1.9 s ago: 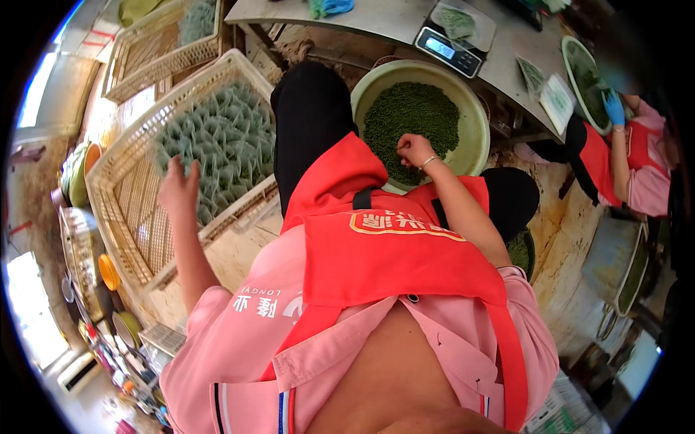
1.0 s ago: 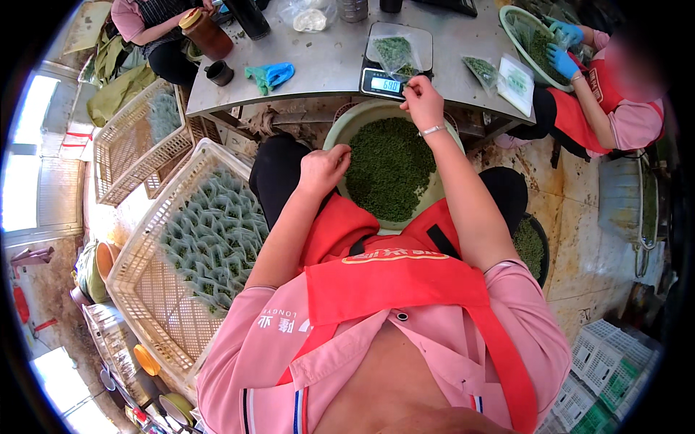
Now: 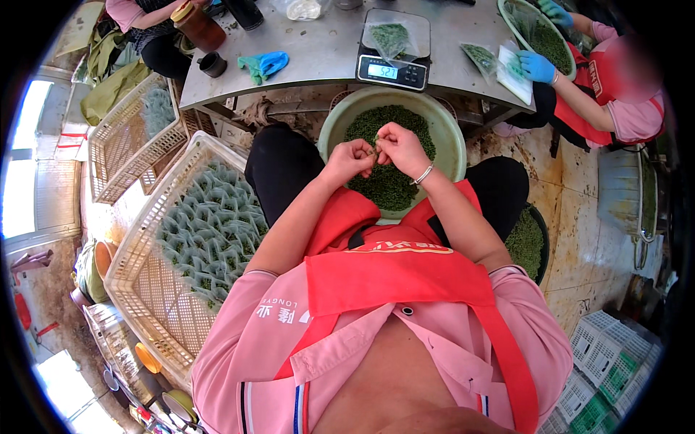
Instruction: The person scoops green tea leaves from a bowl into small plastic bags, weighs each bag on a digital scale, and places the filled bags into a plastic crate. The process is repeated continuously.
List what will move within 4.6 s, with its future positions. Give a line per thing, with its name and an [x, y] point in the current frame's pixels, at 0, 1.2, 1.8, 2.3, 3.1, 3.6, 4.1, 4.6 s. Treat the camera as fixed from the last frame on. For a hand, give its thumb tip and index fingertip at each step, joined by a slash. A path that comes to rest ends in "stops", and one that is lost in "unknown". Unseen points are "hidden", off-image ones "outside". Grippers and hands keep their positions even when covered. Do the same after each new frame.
small clear bag of green leaves: [389, 40] [389, 40] [337, 62] [345, 69] [292, 94] [159, 315] [211, 314] hidden
small clear bag of green leaves: [479, 58] [479, 58] [479, 58] [479, 58] [445, 14] [378, 38] stops
left hand: [373, 157]/[371, 157] [322, 81]/[322, 81] [339, 81]/[323, 64] [338, 92]/[335, 68] [273, 97]/[275, 89] [160, 306]/[156, 310] [208, 296]/[197, 291] [300, 150]/[296, 138]
right hand: [377, 142]/[379, 140] [411, 80]/[407, 74] [353, 71]/[356, 70] [346, 97]/[343, 95] [451, 33]/[448, 26] [401, 97]/[397, 86] [379, 200]/[380, 195] [395, 171]/[395, 168]

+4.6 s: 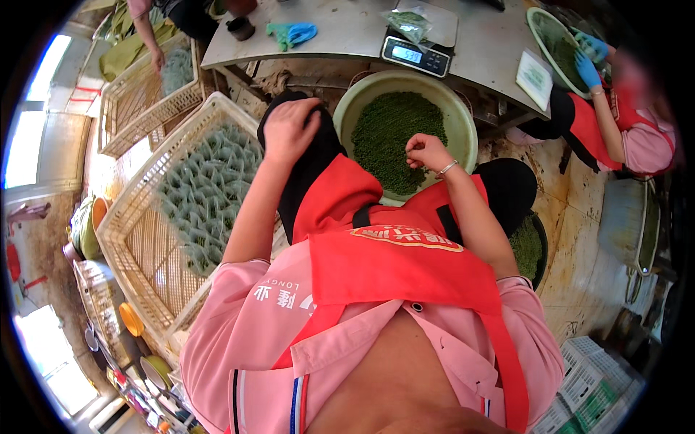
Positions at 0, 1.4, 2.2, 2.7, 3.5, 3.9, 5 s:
small clear bag of green leaves: [409, 24] [409, 24] [409, 24] [353, 44] [363, 55] [221, 107] hidden
left hand: [317, 114]/[315, 102] [389, 128]/[387, 131] [374, 99]/[374, 90] [357, 67]/[343, 50] [369, 64]/[350, 47] [214, 115]/[212, 110] [316, 176]/[317, 161]
right hand: [406, 154]/[406, 151] [399, 118]/[400, 117] [429, 64]/[428, 53] [364, 63]/[365, 60] [386, 98]/[375, 84] [402, 149]/[396, 142] [483, 239]/[495, 226]

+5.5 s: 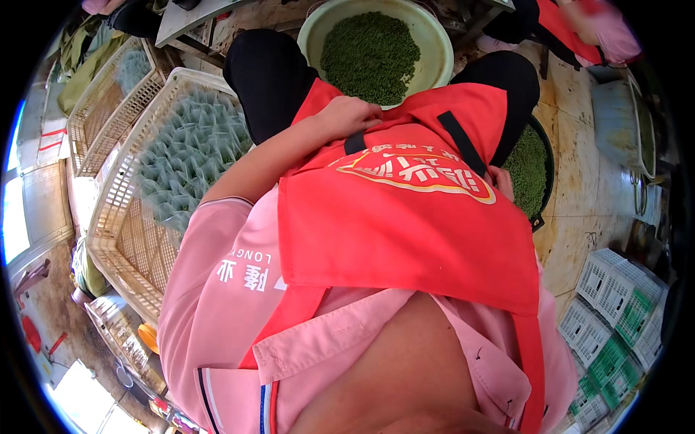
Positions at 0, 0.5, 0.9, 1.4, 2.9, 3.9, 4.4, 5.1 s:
left hand: [379, 123]/[378, 116] [376, 127]/[380, 122] [362, 89]/[363, 84] [328, 47]/[329, 43] [350, 52]/[349, 50] [362, 20]/[362, 20] [356, 37]/[355, 32] [351, 38]/[351, 35]
right hand: [483, 176]/[489, 168] [486, 151]/[487, 147] outside outside outside [364, 7]/[366, 6] outside/[369, 0] outside

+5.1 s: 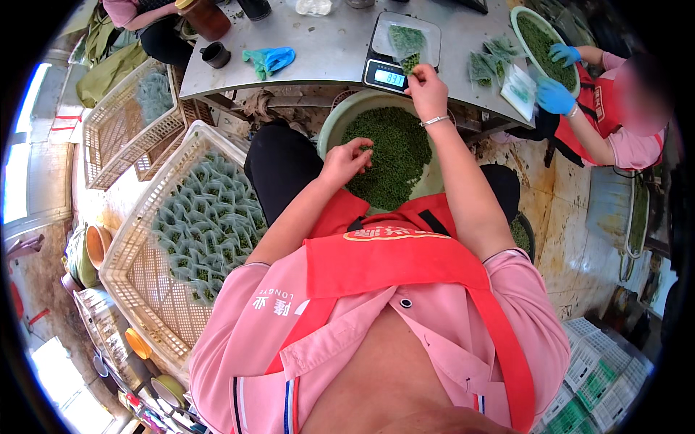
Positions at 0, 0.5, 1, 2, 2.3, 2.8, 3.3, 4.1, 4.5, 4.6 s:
small clear bag of green leaves: [406, 43] [406, 43] [406, 43] [406, 43] [406, 43] [406, 43] [406, 43] [407, 40] [338, 74] [342, 75]
left hand: [370, 153]/[370, 146] [366, 144]/[369, 137] [339, 104]/[339, 96] [346, 113]/[345, 106] [345, 114]/[345, 106] unknown
right hand: [409, 77]/[412, 73] [413, 109]/[410, 113] [407, 100]/[410, 85] [400, 113]/[402, 116] [407, 98]/[408, 107] [411, 71]/[409, 75] [397, 117]/[395, 111] [405, 64]/[407, 58] [352, 83]/[352, 80] [353, 86]/[350, 85]

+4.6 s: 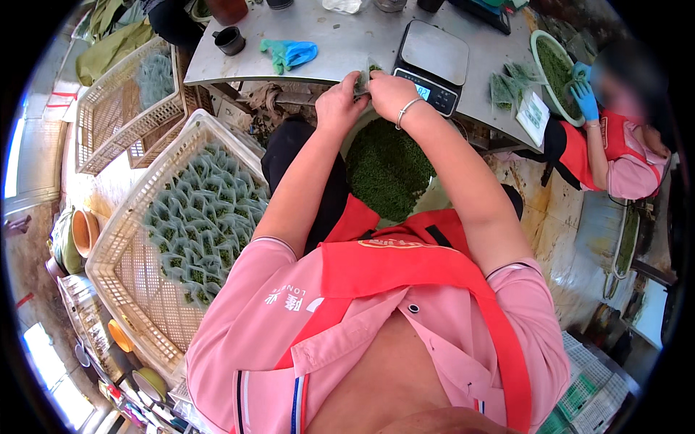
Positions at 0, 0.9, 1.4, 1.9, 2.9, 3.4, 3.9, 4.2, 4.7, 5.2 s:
small clear bag of green leaves: [365, 80] [359, 80] [153, 198] [166, 247] hidden hidden hidden hidden hidden hidden
small clear bag of green leaves: [500, 89] [505, 91] [430, 60] [430, 60] [430, 60] [430, 60] [430, 60] [430, 60] [394, 62] [365, 79]
left hand: [367, 94]/[356, 71] [355, 84]/[342, 73] [153, 202]/[146, 195] [162, 244]/[156, 242] [346, 141]/[350, 133] [346, 113]/[346, 105] [344, 111]/[343, 105] [350, 111]/[348, 103] [362, 89]/[354, 70] [359, 99]/[350, 73]
right hand: [376, 94]/[372, 92] [524, 79]/[521, 73] [462, 90]/[458, 75] [396, 188]/[398, 179] [447, 88]/[441, 81] [432, 136]/[429, 133] [436, 123]/[432, 117] [438, 126]/[442, 114] [397, 78]/[395, 74] [372, 105]/[367, 98]

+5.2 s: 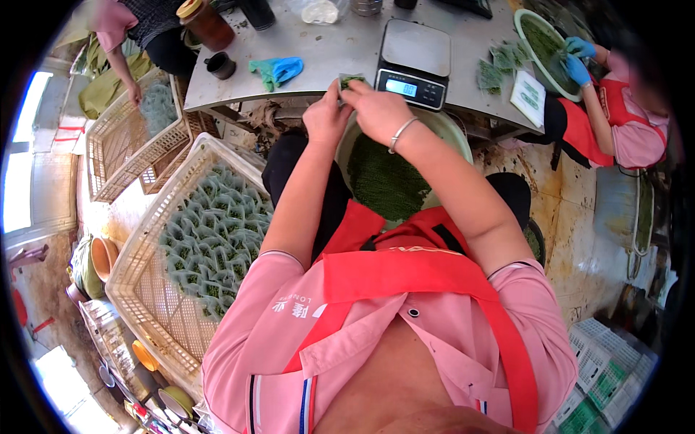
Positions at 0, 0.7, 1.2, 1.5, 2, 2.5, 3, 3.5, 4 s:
small clear bag of green leaves: [350, 85] [343, 91] [188, 169] [127, 283] [157, 258] [161, 264] hidden hidden hidden
small clear bag of green leaves: [490, 76] [490, 76] [417, 51] [418, 60] stops
left hand: [349, 105]/[336, 82] [350, 98]/[328, 88] [189, 178]/[186, 170] [130, 281]/[130, 281] [153, 256]/[154, 262] [164, 259]/[155, 260] [261, 277]/[259, 278] [272, 242]/[264, 250] [356, 165]/[350, 164]
right hand: [359, 109]/[354, 103] [483, 77]/[487, 69] [422, 73]/[417, 62] [423, 120]/[416, 111] [409, 146]/[403, 141] [396, 178]/[393, 173] [391, 212]/[392, 208] [412, 147]/[411, 146] [400, 192]/[407, 191]

